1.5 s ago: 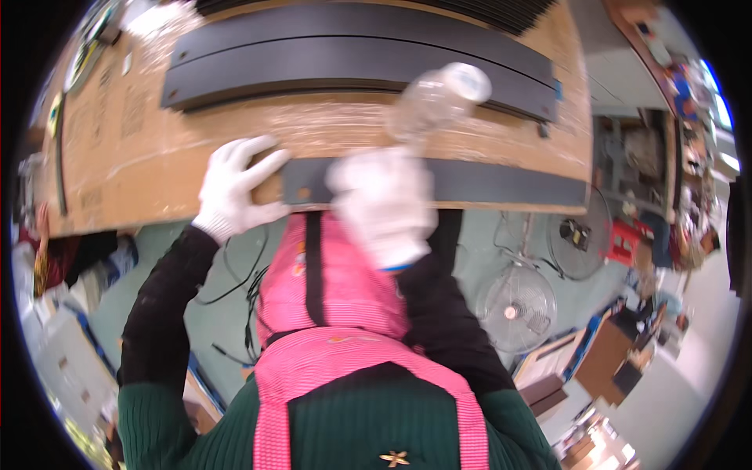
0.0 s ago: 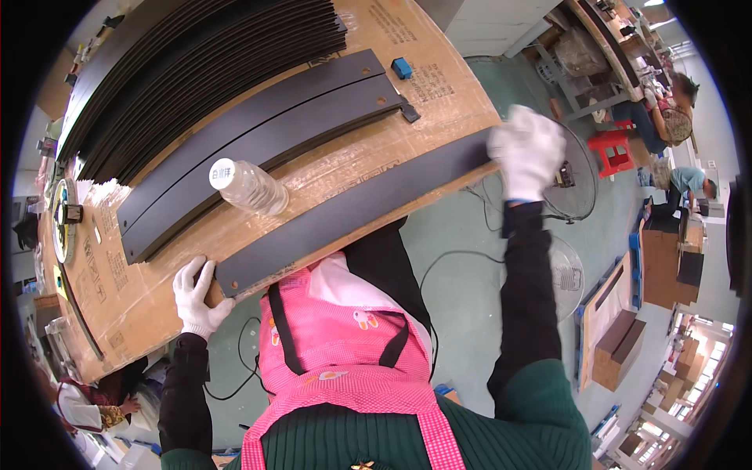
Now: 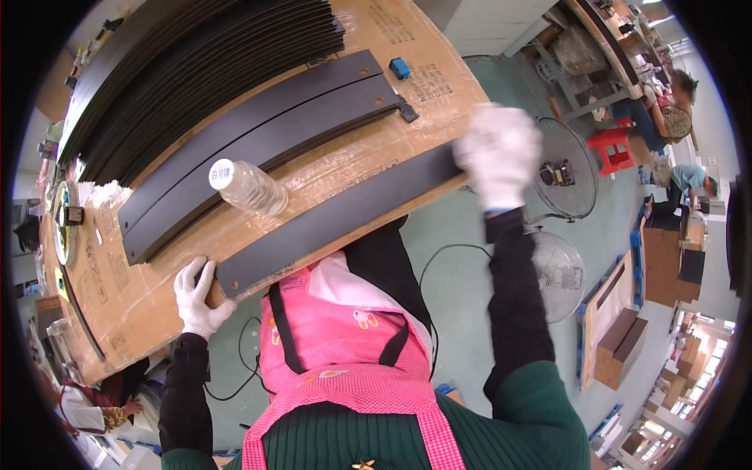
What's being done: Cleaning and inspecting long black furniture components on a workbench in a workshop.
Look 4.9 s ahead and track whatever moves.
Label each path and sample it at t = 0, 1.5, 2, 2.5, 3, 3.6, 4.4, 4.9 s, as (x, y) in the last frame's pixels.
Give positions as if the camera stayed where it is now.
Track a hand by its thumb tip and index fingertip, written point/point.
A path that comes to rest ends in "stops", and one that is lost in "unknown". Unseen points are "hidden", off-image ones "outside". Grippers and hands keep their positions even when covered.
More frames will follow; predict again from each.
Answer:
long black panel: (358, 206) (439, 238) (416, 210) (384, 249) (321, 305) (217, 271) (265, 248) (265, 248)
white cleaning cloth: (470, 147) (381, 246) (347, 220) (485, 125) (502, 175) (435, 171) (457, 162) (450, 213)
clear plastic bottle with white cap: (250, 188) (250, 188) (250, 188) (250, 188) (250, 188) (250, 188) (250, 188) (280, 186)
left hand: (230, 306)/(209, 267) (320, 289)/(359, 321) (280, 292)/(320, 339) (239, 321)/(271, 353) (266, 338)/(274, 379) (195, 308)/(181, 277) (272, 206)/(222, 171) (314, 186)/(277, 156)
right hand: (466, 136)/(471, 127) (376, 260)/(385, 248) (339, 237)/(351, 229) (490, 120)/(499, 117) (499, 145)/(501, 138) (425, 144)/(429, 134) (452, 152)/(463, 142) (475, 190)/(450, 169)

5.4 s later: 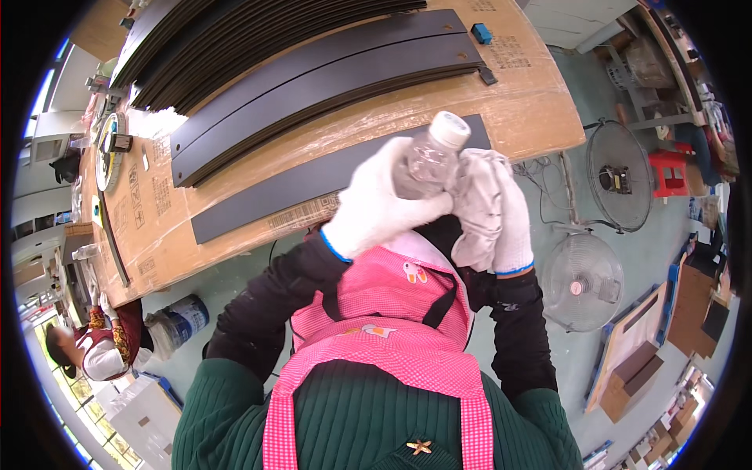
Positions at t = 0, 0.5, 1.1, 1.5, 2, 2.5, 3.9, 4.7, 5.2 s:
long black panel: (329, 174) (329, 174) (329, 174) (329, 174) (329, 174) (329, 174) (329, 174) (329, 174) (296, 158)
white cleaning cloth: (476, 206) (460, 217) (447, 245) (496, 200) (456, 195) (459, 201) (454, 164) (492, 152) (493, 148)
clear plastic bottle with white cap: (428, 162) (400, 162) (401, 184) (394, 144) (415, 141) (405, 151) (138, 186) (148, 183) (148, 183)
left hand: (452, 200)/(429, 149) (426, 198)/(420, 159) (426, 223)/(420, 181) (392, 184)/(381, 139) (394, 169)/(399, 136) (399, 182)/(397, 145) (149, 180)/(144, 177) (183, 218)/(176, 215) (235, 239)/(217, 201)
right hand: (499, 165)/(477, 155) (465, 184)/(457, 168) (434, 233)/(432, 211) (498, 169)/(494, 158) (463, 165)/(457, 151) (462, 173)/(459, 153) (456, 160)/(459, 156) (488, 139)/(491, 140) (489, 136)/(495, 132)

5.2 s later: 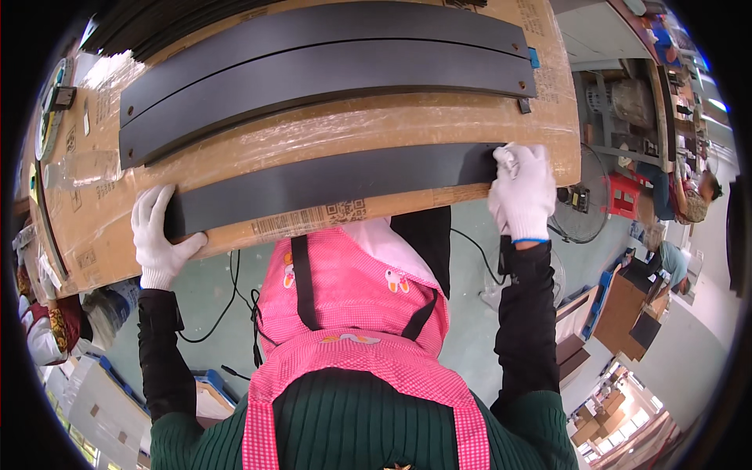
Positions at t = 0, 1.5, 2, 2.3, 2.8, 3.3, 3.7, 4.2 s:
long black panel: (335, 177) (391, 180) (391, 181) (386, 180) (388, 179) (391, 173) stops
white cleaning cloth: (502, 170) (433, 184) (489, 175) (495, 174) (450, 181) (462, 176) (466, 184) (491, 196)
left hand: (191, 235)/(169, 188) (261, 232)/(239, 191) (267, 232)/(243, 189) (266, 230)/(244, 187) stops
right hand: (501, 158)/(506, 154) (446, 187)/(450, 180) (480, 185)/(482, 174) (485, 182)/(485, 176) (455, 186)/(459, 180) (467, 181)/(469, 174) (470, 185)/(470, 183) (497, 171)/(492, 169)

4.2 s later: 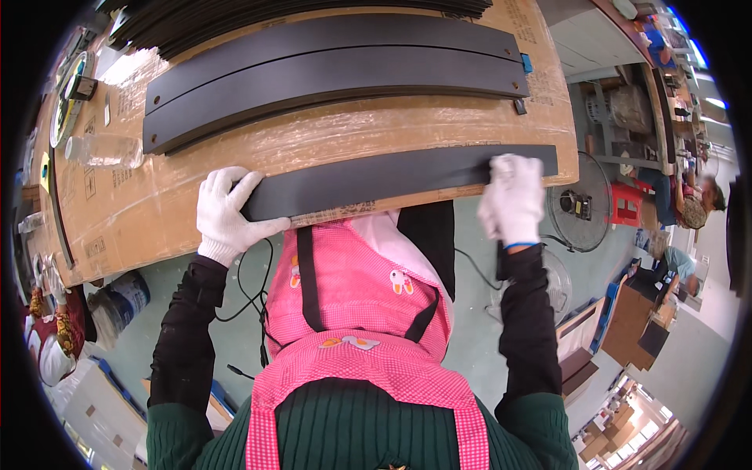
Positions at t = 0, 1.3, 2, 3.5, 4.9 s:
long black panel: (397, 174) (395, 174) (384, 173) (343, 180) (350, 181)
white cleaning cloth: (493, 194) (483, 192) (478, 186) (246, 183) (254, 182)
left hand: (278, 219)/(259, 178) (276, 221)/(257, 177) (239, 229)/(215, 177) (250, 229)/(230, 183) (250, 229)/(232, 181)
right hand: (497, 170)/(493, 168) (489, 171)/(488, 162) (475, 144)/(476, 145) (253, 217)/(242, 197) (260, 217)/(243, 197)

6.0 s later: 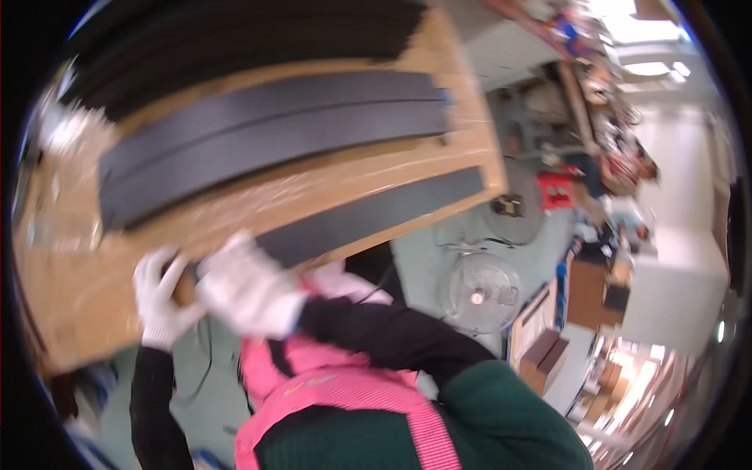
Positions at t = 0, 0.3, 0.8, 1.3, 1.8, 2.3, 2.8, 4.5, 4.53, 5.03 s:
long black panel: (347, 221) (360, 216) (356, 205) (356, 205) (358, 202) (371, 204) (337, 216) (345, 220) stops
white cleaning cloth: (229, 256) (253, 239) (211, 249) (214, 248) (205, 248) (352, 208) (476, 199) (498, 190) (496, 188) (229, 252)
left hand: (199, 297)/(183, 260) (195, 295)/(177, 258) (191, 287)/(172, 254) (191, 288)/(172, 255) (195, 282)/(173, 250) (186, 296)/(169, 255) (194, 296)/(175, 254) (193, 301)/(181, 256) (195, 298)/(184, 252) (201, 290)/(188, 247)
right hand: (225, 298)/(225, 295) (231, 286)/(233, 275) (206, 287)/(205, 276) (203, 290)/(203, 280) (197, 288)/(199, 280) (334, 227)/(339, 231) (485, 172)/(491, 175) (502, 156)/(508, 158) (504, 154)/(509, 158) (218, 291)/(225, 283)

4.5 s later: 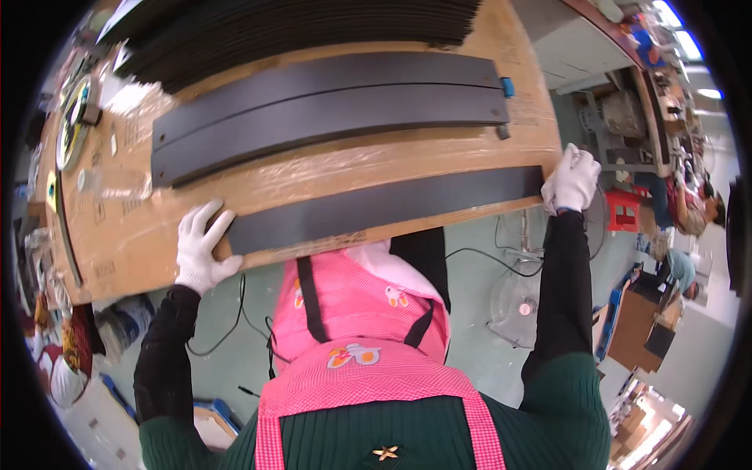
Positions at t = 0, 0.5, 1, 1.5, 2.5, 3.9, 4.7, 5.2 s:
long black panel: (388, 202) (381, 204) (381, 208) (380, 207) (417, 196) (417, 183) (436, 213) (480, 232)
white cleaning cloth: (552, 188) (265, 219) (528, 210) (511, 215) (269, 217) (521, 233) (453, 309) (539, 299)
left hand: (232, 260)/(226, 216) (239, 253)/(230, 212) (236, 258)/(225, 215) (236, 258)/(225, 214) (230, 257)/(221, 221) (267, 258)/(243, 193) (290, 296)/(285, 262) (385, 288)/(390, 275)
right hand: (562, 151)/(568, 156) (249, 254)/(258, 248) (522, 169)/(532, 177) (508, 177)/(518, 185) (255, 249)/(256, 242) (551, 223)/(546, 228) (477, 301)/(466, 301) (572, 289)/(564, 288)

